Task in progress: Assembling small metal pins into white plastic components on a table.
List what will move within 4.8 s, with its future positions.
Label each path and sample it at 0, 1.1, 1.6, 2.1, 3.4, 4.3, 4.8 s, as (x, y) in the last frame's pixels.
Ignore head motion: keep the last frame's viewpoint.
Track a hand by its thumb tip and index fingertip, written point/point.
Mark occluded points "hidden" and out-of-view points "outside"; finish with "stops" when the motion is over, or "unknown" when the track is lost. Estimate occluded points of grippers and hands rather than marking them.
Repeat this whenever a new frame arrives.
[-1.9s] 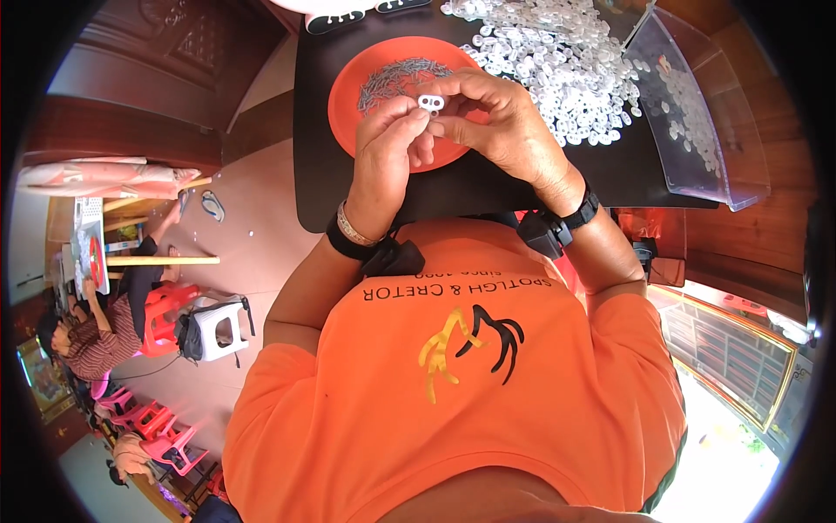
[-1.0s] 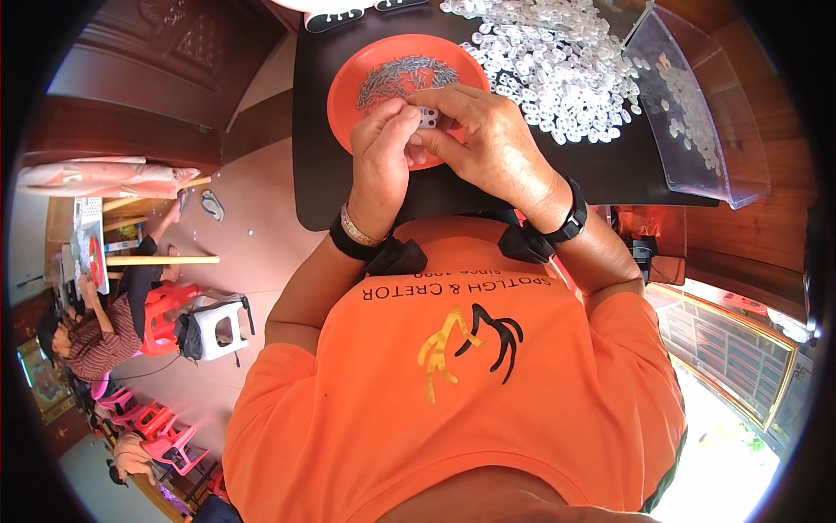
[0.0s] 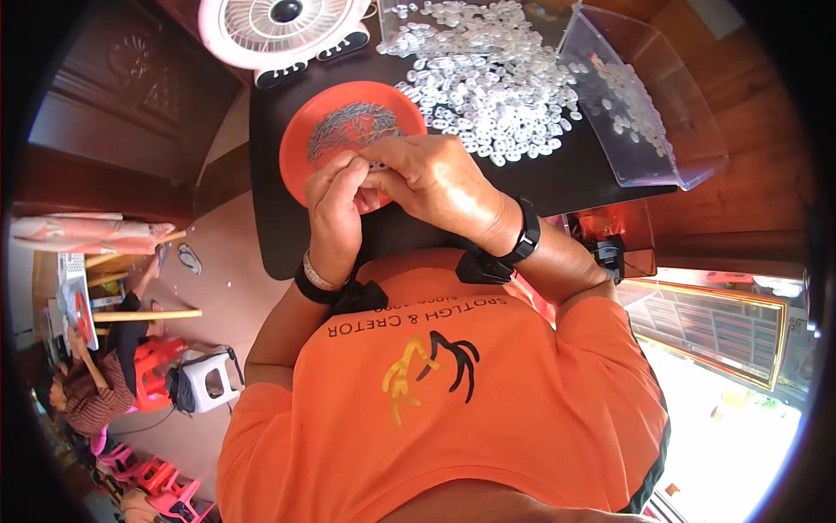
small white plastic ring insert: hidden hidden hidden hidden (285, 167) (339, 158) (356, 161)
small metal pin: hidden hidden hidden hidden hidden (352, 134) (356, 152)
left hand: (356, 159)/(378, 176) (297, 161)/(320, 167) (296, 165)/(318, 170) unknown
right hand: (379, 173)/(375, 157) (433, 101)/(428, 98) (438, 114)/(439, 106) (445, 108)/(445, 101) (355, 175)/(352, 173) (355, 126)/(357, 134) (354, 138)/(360, 153)

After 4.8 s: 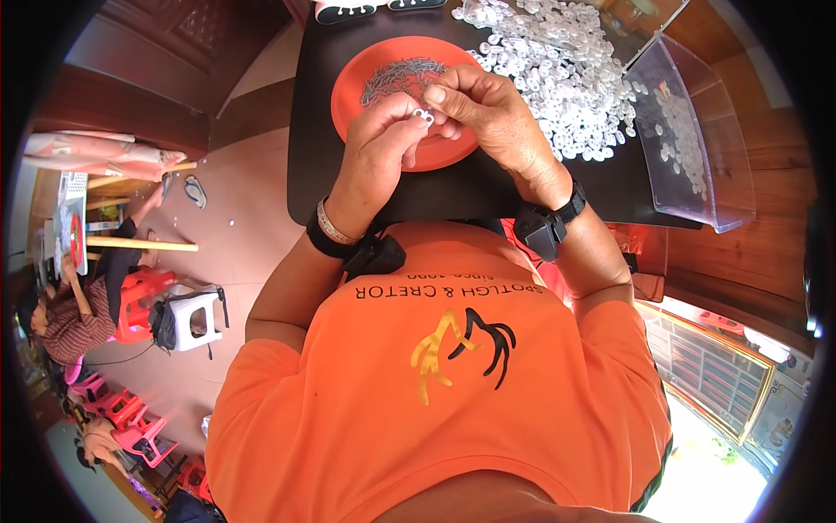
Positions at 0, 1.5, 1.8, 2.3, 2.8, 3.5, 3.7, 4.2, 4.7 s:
small white plastic ring insert: (423, 116) (411, 120) (441, 126) (423, 118) (425, 119) (422, 124) stops
white two-hole plastic component: hidden hidden (467, 95) (435, 112) stops
small metal pin: (426, 107) (417, 113) (449, 118) hidden hidden hidden hidden hidden hidden
left hand: (419, 117)/(425, 132) (405, 123)/(406, 142) (434, 125)/(441, 140) (412, 118)/(423, 134) (415, 121)/(424, 135) (415, 124)/(415, 143) stops
right hand: (430, 92)/(428, 109) (506, 89)/(506, 83) (475, 87)/(463, 81) (448, 117)/(435, 103) (436, 110)/(422, 106) (446, 101)/(436, 97) (445, 101)/(436, 97) (443, 104)/(436, 102) (444, 110)/(436, 102)

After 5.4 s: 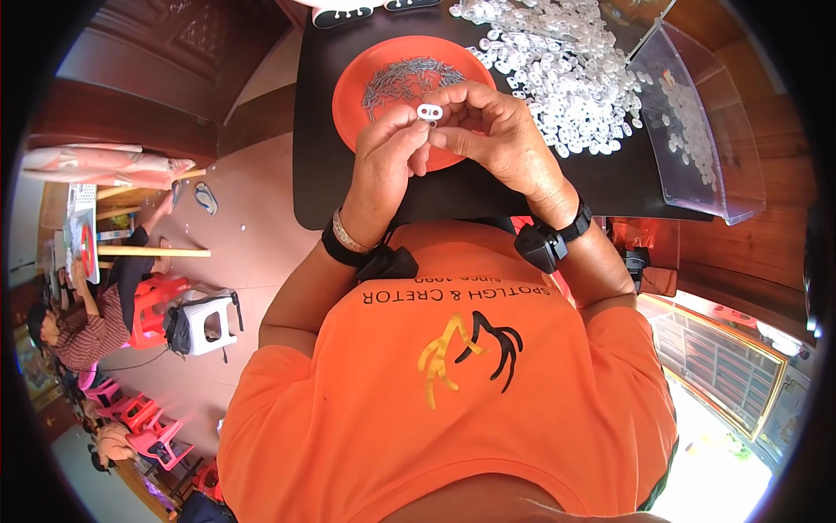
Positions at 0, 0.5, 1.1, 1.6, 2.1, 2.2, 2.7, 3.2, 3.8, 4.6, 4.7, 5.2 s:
white two-hole plastic component: (430, 112) (433, 122) (431, 127) (450, 133) (504, 134) (518, 133) hidden hidden hidden hidden hidden hidden
left hand: (420, 124)/(429, 142) (424, 118)/(435, 141) (410, 122)/(431, 135) (430, 130)/(439, 158) (484, 120)/(487, 154) (498, 118)/(503, 151) (385, 70)/(405, 92) (299, 145)/(313, 153) (311, 162)/(321, 162) (362, 9)/(377, 21) (376, 22)/(387, 33) (392, 44)/(394, 57)
right hand: (437, 130)/(427, 110) (440, 138)/(431, 119) (424, 147)/(427, 118) (438, 154)/(444, 128) (497, 147)/(505, 123) (512, 144)/(520, 123) (717, 81)/(727, 69) (507, 124)/(501, 110) (448, 134)/(451, 128) (531, 47)/(529, 36) (525, 52)/(522, 35) (536, 54)/(542, 52)

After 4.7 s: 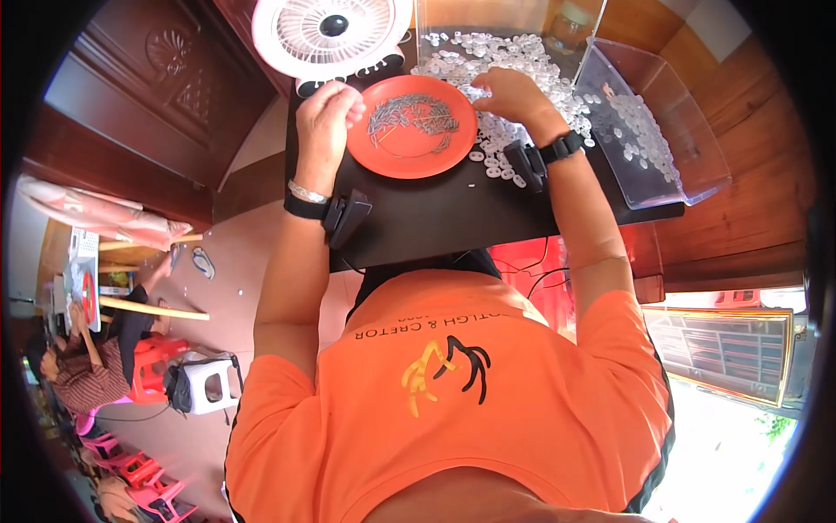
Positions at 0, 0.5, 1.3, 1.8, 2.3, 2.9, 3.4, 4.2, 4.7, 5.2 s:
small white plastic ring insert: hidden hidden hidden hidden (389, 100) (368, 96) (356, 93) (387, 108) (400, 119) (402, 119)
left hand: (349, 89)/(358, 98) (364, 108)/(367, 119) (331, 99)/(328, 107) (335, 99)/(333, 105) (388, 104)/(402, 118) (365, 94)/(375, 114) (353, 91)/(360, 107) (383, 107)/(387, 125) (396, 119)/(398, 136) (400, 120)/(401, 136)
right hand: (481, 99)/(476, 84) (490, 99)/(496, 96) (479, 135)/(483, 127) (475, 123)/(480, 117) (399, 103)/(403, 99) (398, 122)/(395, 114) (385, 162)/(377, 161) (413, 117)/(422, 120) (416, 110)/(414, 114) (412, 116)/(410, 120)

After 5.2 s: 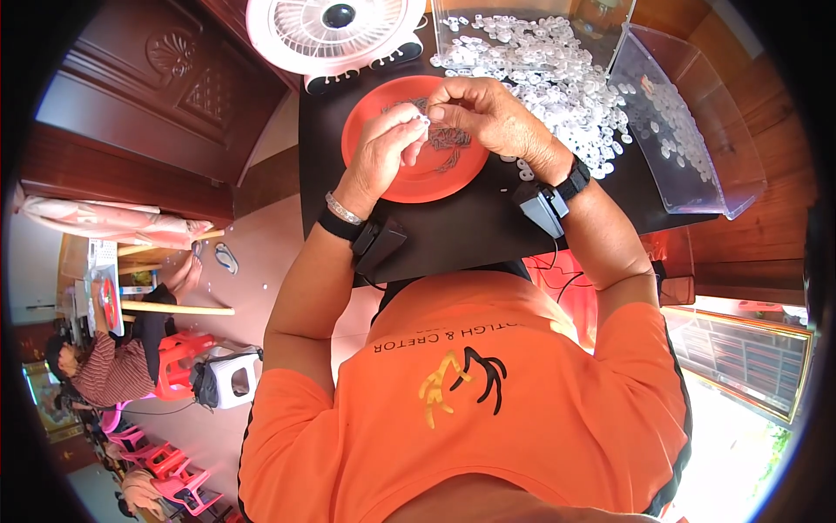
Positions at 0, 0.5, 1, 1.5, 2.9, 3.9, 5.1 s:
small white plastic ring insert: (423, 119) (427, 122) (423, 120) (426, 125) (394, 107) (409, 107) (417, 115)
small metal pin: (427, 111) (427, 114) (427, 114) (429, 119) (396, 100) (411, 99) hidden
left hand: (421, 121)/(423, 137) (426, 124)/(424, 141) (422, 121)/(422, 138) (425, 126)/(421, 144) (390, 109)/(397, 127) (400, 107)/(413, 125) (416, 117)/(421, 137)
right hand: (435, 115)/(433, 119) (437, 115)/(438, 118) (437, 112)/(433, 114) (437, 119)/(434, 119) (497, 93)/(495, 89) (433, 107)/(427, 106) (433, 104)/(426, 100)

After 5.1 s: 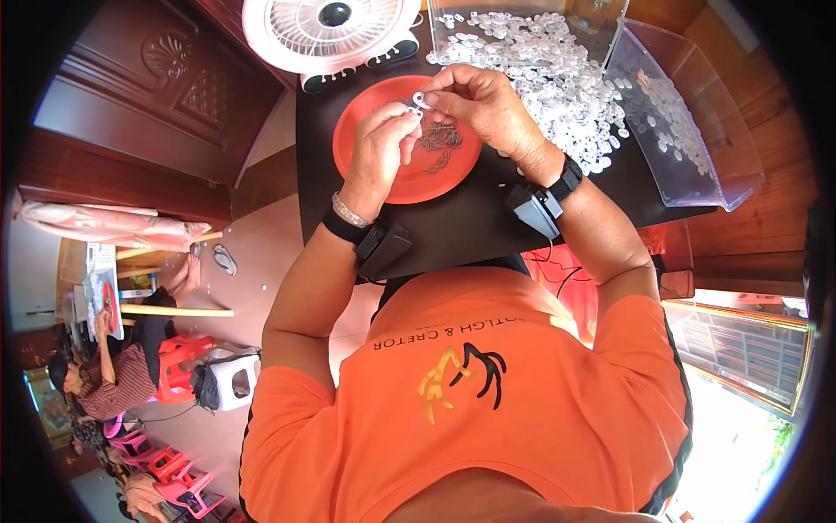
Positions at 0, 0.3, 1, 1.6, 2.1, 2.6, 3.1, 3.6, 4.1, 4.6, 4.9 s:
white two-hole plastic component: (422, 101) (416, 103) (413, 106) (411, 103) (413, 106) (415, 108) (417, 115) stops
right hand: (430, 100)/(423, 97) (428, 109)/(421, 103) (428, 108)/(414, 95) (423, 117)/(410, 100) (420, 127)/(414, 103) (419, 128)/(415, 99) (416, 132)/(412, 104) (415, 135)/(412, 102) (415, 137)/(410, 114) stops

